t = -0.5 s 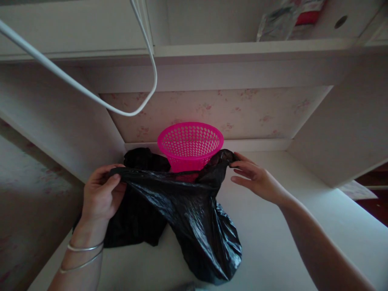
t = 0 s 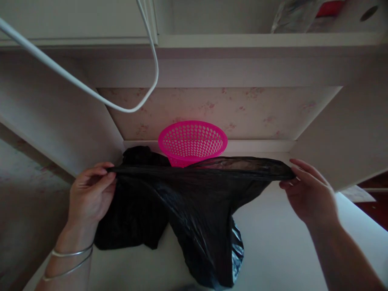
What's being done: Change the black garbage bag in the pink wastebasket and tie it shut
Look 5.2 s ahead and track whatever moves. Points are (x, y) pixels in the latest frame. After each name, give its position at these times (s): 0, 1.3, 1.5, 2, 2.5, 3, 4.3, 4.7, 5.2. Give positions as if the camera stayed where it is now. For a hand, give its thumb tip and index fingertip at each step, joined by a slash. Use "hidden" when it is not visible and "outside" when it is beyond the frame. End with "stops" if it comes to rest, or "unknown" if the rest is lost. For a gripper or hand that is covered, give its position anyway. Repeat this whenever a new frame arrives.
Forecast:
filled black garbage bag: (199, 209) (210, 209) (208, 208) (207, 210) (207, 225) (212, 218) (201, 240) (207, 246) (207, 237)
left hand: (116, 176)/(103, 174) (130, 183)/(142, 158) (144, 173)/(145, 168) (127, 181)/(126, 173) (90, 192)/(103, 171) (149, 186)/(164, 174) (191, 210)/(187, 202) (191, 208)/(190, 198) (198, 215)/(205, 202)
right hand: (291, 170)/(290, 161) (293, 183)/(272, 161) (272, 182)/(265, 173) (283, 197)/(280, 183) (320, 192)/(309, 174) (268, 193)/(247, 166) (223, 239)/(225, 241) (226, 231)/(219, 227) (234, 231)/(222, 207)

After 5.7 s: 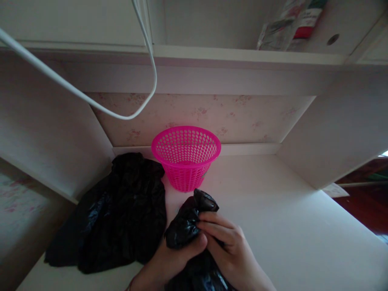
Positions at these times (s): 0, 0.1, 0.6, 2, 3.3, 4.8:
filled black garbage bag: (197, 251) (196, 252) (205, 272) (215, 279) (212, 267) (229, 278)
left hand: (202, 237)/(202, 222) (197, 231)/(198, 224) (217, 289)/(228, 279) (205, 242)/(207, 239) (201, 217)/(202, 214) (204, 251)/(215, 246)
right hand: (203, 235)/(194, 230) (210, 233)/(200, 227) (201, 219)/(203, 235) (224, 212)/(223, 206) (208, 221)/(203, 222) (214, 224)/(203, 221)

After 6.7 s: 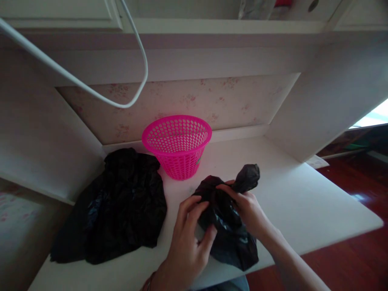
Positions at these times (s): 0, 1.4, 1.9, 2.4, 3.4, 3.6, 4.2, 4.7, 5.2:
filled black garbage bag: (228, 226) (262, 166) (268, 168) stops
empty black garbage bag: (118, 210) (122, 205) (133, 211) (134, 231) (124, 222) (117, 223) (80, 120) (195, 129) (194, 134)
pink wastebasket: (178, 146) (178, 146) (178, 146) (191, 155) (206, 165) stops
left hand: (206, 224)/(207, 203) (116, 210)/(113, 205) (122, 232)/(116, 221) (102, 227)/(95, 227) (137, 236)/(139, 229) (128, 227)/(132, 225) (111, 120)/(101, 107) (192, 164)/(196, 158) (173, 152)/(174, 142)
right hand: (228, 198)/(215, 189) (259, 164)/(259, 159) (198, 161)/(196, 143) (217, 167)/(215, 161) (148, 252)/(138, 250) (140, 257)/(131, 245) (229, 195)/(226, 185) (228, 99)/(225, 93) (220, 123)/(221, 128)

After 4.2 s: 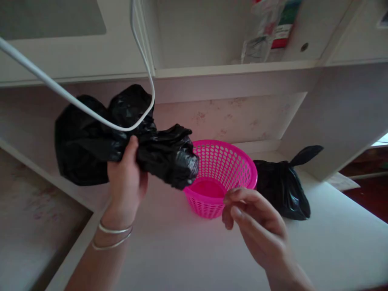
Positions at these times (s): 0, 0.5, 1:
empty black garbage bag: (124, 141) (201, 150) (201, 155)
left hand: (141, 140)/(134, 129) (202, 177)/(206, 173) (185, 166)/(186, 157)
right hand: (235, 208)/(232, 199) (234, 123)/(232, 115) (228, 142)/(229, 146)

